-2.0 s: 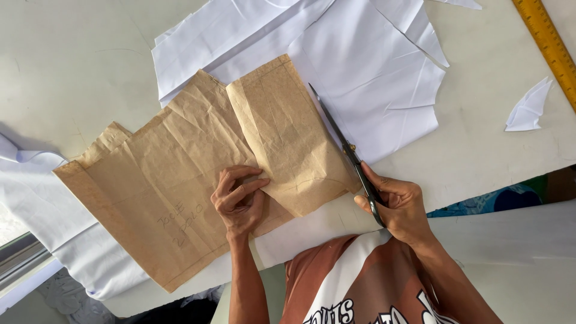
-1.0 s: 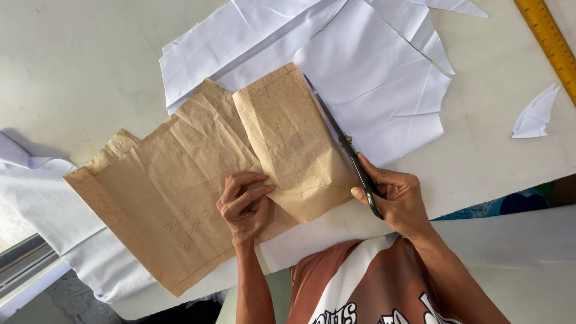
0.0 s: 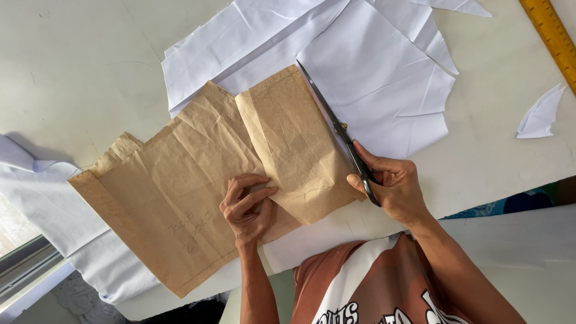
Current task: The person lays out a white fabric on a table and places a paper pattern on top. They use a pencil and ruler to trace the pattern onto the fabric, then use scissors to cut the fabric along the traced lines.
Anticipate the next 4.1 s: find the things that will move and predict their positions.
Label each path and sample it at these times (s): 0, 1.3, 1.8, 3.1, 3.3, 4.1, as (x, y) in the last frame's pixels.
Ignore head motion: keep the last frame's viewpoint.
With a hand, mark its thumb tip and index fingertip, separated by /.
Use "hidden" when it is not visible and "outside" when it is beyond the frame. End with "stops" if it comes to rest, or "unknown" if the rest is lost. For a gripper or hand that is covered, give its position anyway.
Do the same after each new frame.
black tailor scissors: (342, 131) (356, 135) (471, 154) (496, 131) stops
brown paper pattern: (218, 179) (220, 179) (224, 191) stops
white fabric offcut panel: (380, 88) (380, 88) (380, 88) (380, 88) (391, 86) (464, 113)
left hand: (265, 192)/(275, 192) (265, 196)/(276, 194) (217, 189)/(202, 173) (244, 157)/(198, 138) (244, 158)/(199, 137) (259, 179)/(231, 171)
right hand: (351, 181)/(355, 147) (361, 186)/(368, 150) (443, 195)/(475, 170) (415, 167)/(417, 153) (366, 156)/(365, 132) (483, 128)/(477, 121)

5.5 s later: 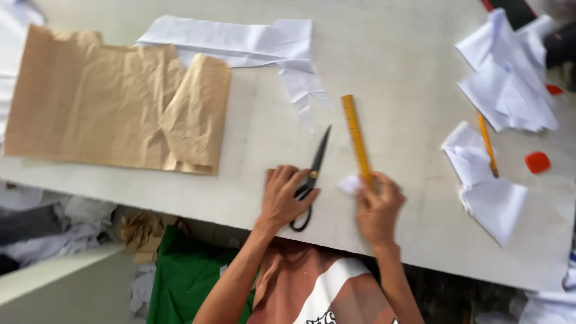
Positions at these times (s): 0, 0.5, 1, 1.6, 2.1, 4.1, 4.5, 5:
black tailor scissors: (312, 177) (356, 140) stops
brown paper pattern: (117, 106) (117, 106) (144, 101) (150, 103) (163, 73) (542, 12) (487, 29) (437, 55)
yellow ruler: (358, 148) (422, 126) hidden hidden hidden (413, 146) stops
small white fabric scrap: (350, 184) (398, 165) (395, 165) stops
wide dark metal ring weight: (183, 125) (183, 125) (183, 125) (181, 127) hidden (434, 238) (428, 224) (427, 220)
left hand: (317, 188)/(310, 170) (321, 160)/(320, 145) (43, 141)/(5, 149) (36, 134)/(16, 132) (116, 141)/(99, 124) outside (400, 141)/(412, 91) (383, 148)/(395, 110)
right hand: (358, 189)/(361, 177) (385, 171)/(392, 159) (310, 144)/(314, 130) (139, 137)/(140, 109) (199, 139)/(197, 104) (412, 233)/(469, 226) (408, 224)/(460, 209) (365, 207)/(397, 185)

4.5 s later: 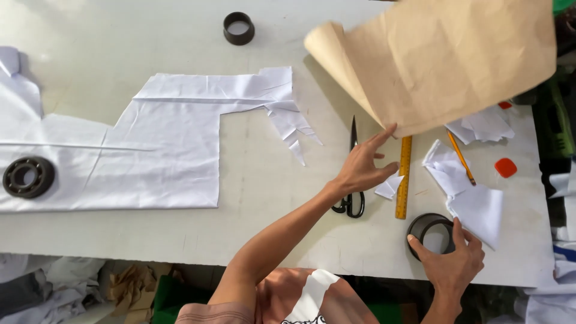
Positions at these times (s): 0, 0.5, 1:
brown paper pattern: (441, 63) (404, 87) (404, 87)
left hand: (395, 165)/(396, 121) (379, 172)/(383, 138) (223, 174)/(230, 166)
right hand: (413, 239)/(457, 218) (373, 229)/(398, 204) (337, 207)/(349, 185)

